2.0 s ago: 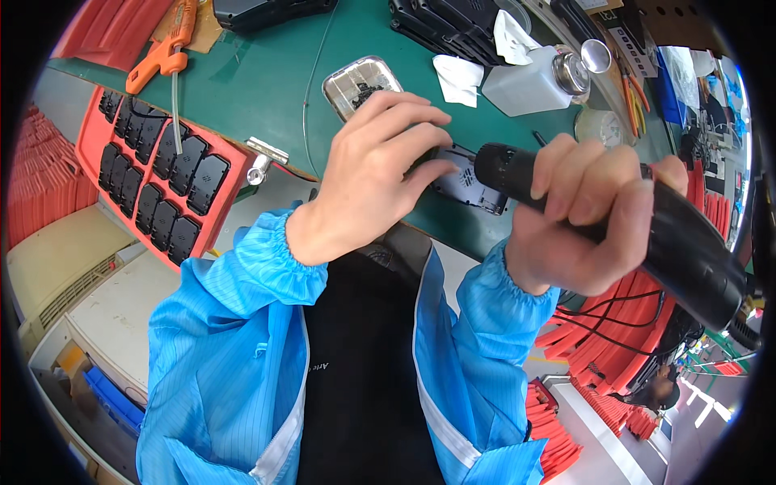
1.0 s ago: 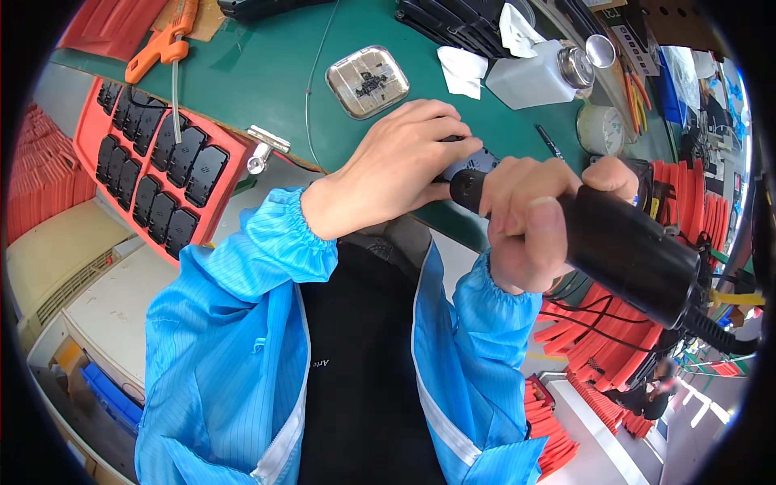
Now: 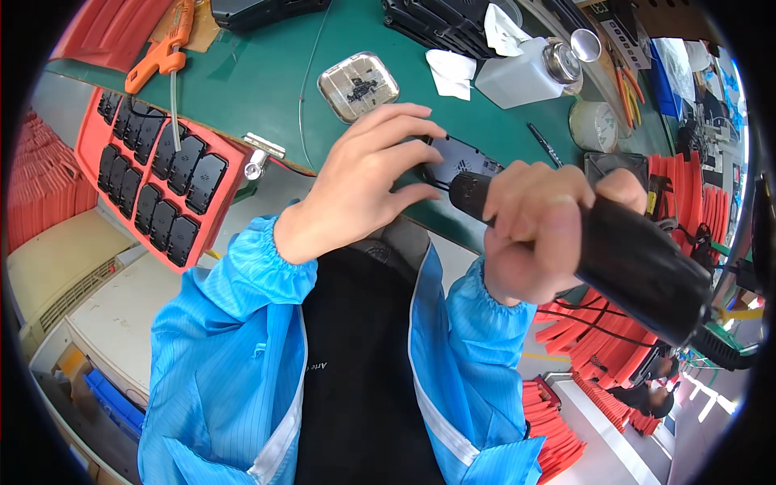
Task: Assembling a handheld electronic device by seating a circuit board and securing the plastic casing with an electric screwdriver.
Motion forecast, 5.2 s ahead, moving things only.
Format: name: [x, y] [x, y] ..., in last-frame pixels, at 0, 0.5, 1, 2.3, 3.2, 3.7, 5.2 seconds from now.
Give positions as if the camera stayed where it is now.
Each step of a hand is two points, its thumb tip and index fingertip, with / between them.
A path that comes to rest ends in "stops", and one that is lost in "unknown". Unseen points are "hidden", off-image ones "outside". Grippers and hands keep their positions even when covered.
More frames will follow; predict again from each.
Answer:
black electric screwdriver: [594, 242] [634, 242] [654, 138] [586, 119] stops
black casing back cover: [463, 162] [467, 169] [476, 176] [467, 176] [488, 168] [485, 165] [488, 158]
black casing front shell: hidden hidden hidden [451, 177] [477, 203] [469, 203] [481, 201]
left hand: [427, 193]/[437, 159] [382, 104]/[390, 77] [435, 195]/[480, 141] [484, 227]/[465, 150] [422, 203]/[430, 148] [428, 210]/[446, 156] [429, 191]/[442, 150]
right hand: [552, 193]/[612, 172] [633, 211]/[667, 199] [633, 101]/[653, 112] [475, 241]/[478, 222] [504, 211]/[516, 201] [521, 196]/[523, 184] [525, 190]/[525, 178]

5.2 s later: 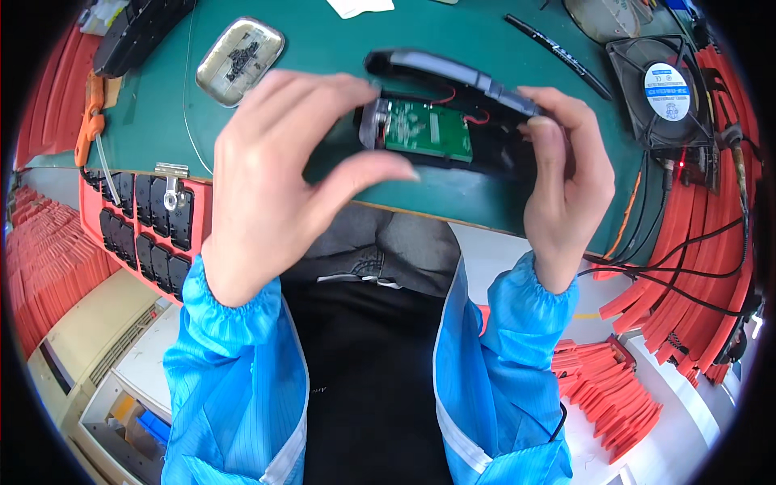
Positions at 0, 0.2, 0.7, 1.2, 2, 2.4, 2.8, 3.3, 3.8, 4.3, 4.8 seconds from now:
black electric screwdriver: outside outside outside hidden [556, 19] outside [620, 20] outside [752, 278] [675, 109] [667, 105]
black casing back cover: [458, 79] [451, 83] [455, 82] [454, 79] [428, 67] [425, 66] [427, 65] [428, 65] [432, 74] [436, 69] [440, 74]
black casing front shell: [455, 143] [453, 152] [447, 145] [449, 146] [443, 150] [439, 148] [440, 149] [438, 149] [431, 139] [441, 146] [443, 148]
left hand: [376, 154]/[366, 88] [384, 188]/[385, 100] [395, 185]/[390, 95] [407, 184]/[400, 96] [409, 179]/[398, 97] [408, 178]/[399, 98] [407, 177]/[400, 100] [406, 175]/[397, 100] [282, 80]/[260, 69] [415, 186]/[403, 93] [419, 184]/[411, 98]

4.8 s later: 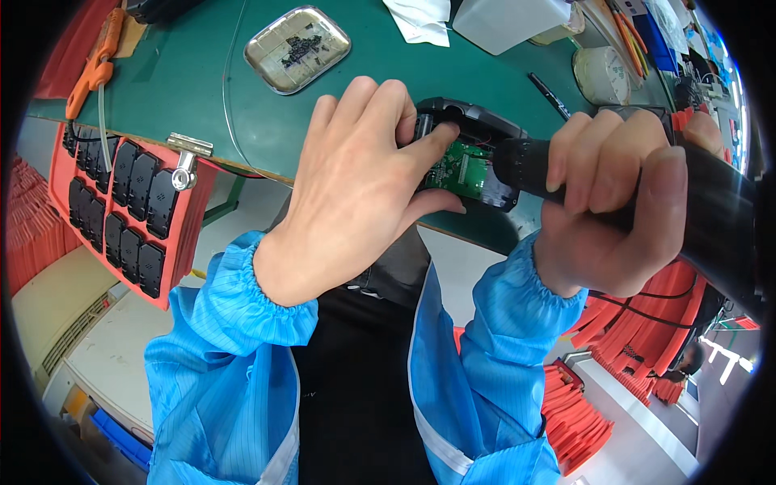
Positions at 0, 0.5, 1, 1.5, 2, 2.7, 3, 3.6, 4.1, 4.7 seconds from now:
black electric screwdriver: [655, 194] [656, 195] [664, 263] [644, 250] [635, 253] [638, 255] [643, 269] [646, 198] [644, 187] [658, 209]
left hand: [436, 205]/[447, 130] [434, 202]/[446, 129] [402, 158]/[410, 127] [419, 198]/[433, 126] [437, 202]/[449, 133] [440, 201]/[450, 136] [446, 216]/[462, 162] [415, 185]/[417, 131] [446, 205]/[448, 132] [448, 203]/[457, 134]
right hand: [671, 166]/[679, 81] [671, 160]/[683, 87] [724, 325]/[751, 210] [680, 282]/[704, 169] [656, 288]/[686, 169] [682, 276]/[693, 187] [706, 310]/[724, 216] [683, 203]/[691, 143] [681, 180]/[685, 127] [667, 177]/[664, 149]

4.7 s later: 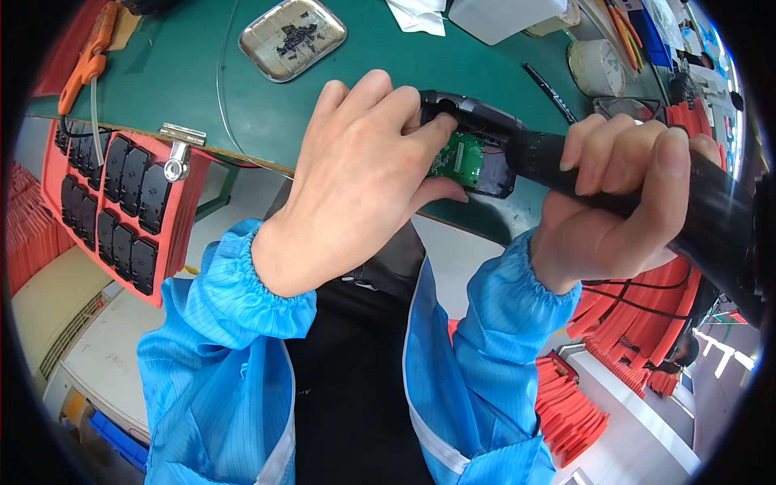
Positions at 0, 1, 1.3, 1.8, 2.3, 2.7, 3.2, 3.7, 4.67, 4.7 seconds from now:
black electric screwdriver: [655, 194] [639, 251] [634, 244] [641, 251] [645, 261] [674, 225] [600, 60] stops
left hand: [443, 192]/[451, 123] [415, 189]/[428, 116] [422, 193]/[436, 115] [426, 191]/[437, 118] [433, 199]/[448, 141] [332, 88]/[334, 58] [394, 235]/[419, 200] [393, 232]/[424, 185] [400, 220]/[425, 176] [399, 220]/[424, 176]
right hand: [664, 162]/[660, 135] [672, 282]/[695, 191] [662, 271]/[683, 184] [663, 230]/[677, 154] [688, 298]/[707, 206] [733, 251]/[726, 227] [670, 116]/[676, 113] [486, 210]/[485, 161] [477, 199]/[482, 167] [480, 197]/[484, 167]

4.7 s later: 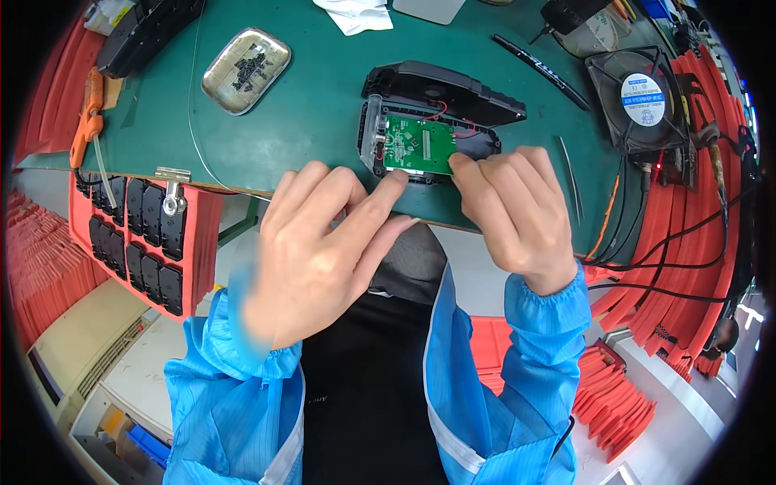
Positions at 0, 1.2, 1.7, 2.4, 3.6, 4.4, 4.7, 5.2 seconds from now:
green circuit board: [418, 145] [436, 94] [444, 99] [448, 99] [447, 98] [437, 84] [423, 69] [416, 64]
white wiping cloth: hidden outside outside outside [625, 87] outside outside [425, 90]
left hand: [386, 226]/[399, 179] [397, 105]/[389, 80] [403, 114]/[395, 89] [411, 111]/[407, 86] [410, 114]/[402, 91] [406, 94]/[395, 88] [400, 73]/[388, 77] [395, 70]/[389, 67]
right hand: [472, 191]/[464, 158] outside outside outside [674, 28]/[660, 35] outside [514, 28]/outside [437, 140]/[429, 70]

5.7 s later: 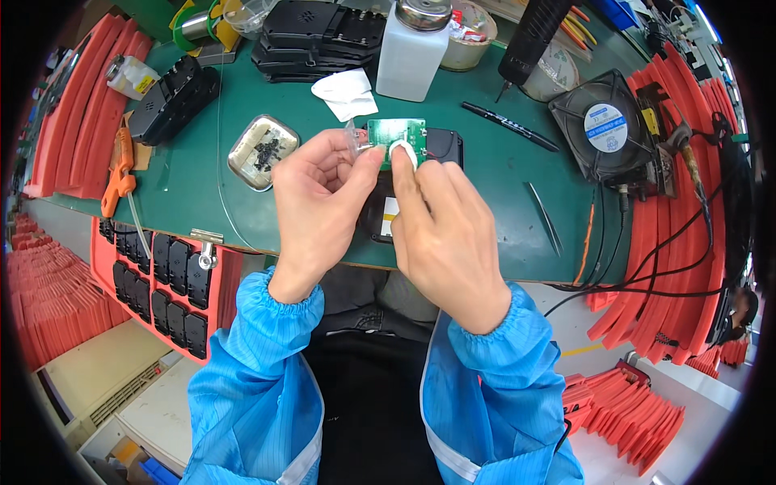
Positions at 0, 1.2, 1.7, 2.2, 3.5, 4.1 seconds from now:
green circuit board: [395, 141] [388, 140] [405, 136] [405, 156] [411, 153] [402, 156]
white wiping cloth: [403, 153] [452, 115] [366, 10] [360, 9] stops
left hand: [375, 150]/[371, 151] [370, 150]/[366, 154] [378, 148]/[372, 142] [371, 165]/[378, 142] [383, 171]/[389, 142] [384, 173]/[387, 145]
right hand: [412, 198]/[399, 138] [445, 146]/[433, 86] outside [437, 151]/[435, 140] [656, 441]/[692, 430] [640, 393]/[668, 388]

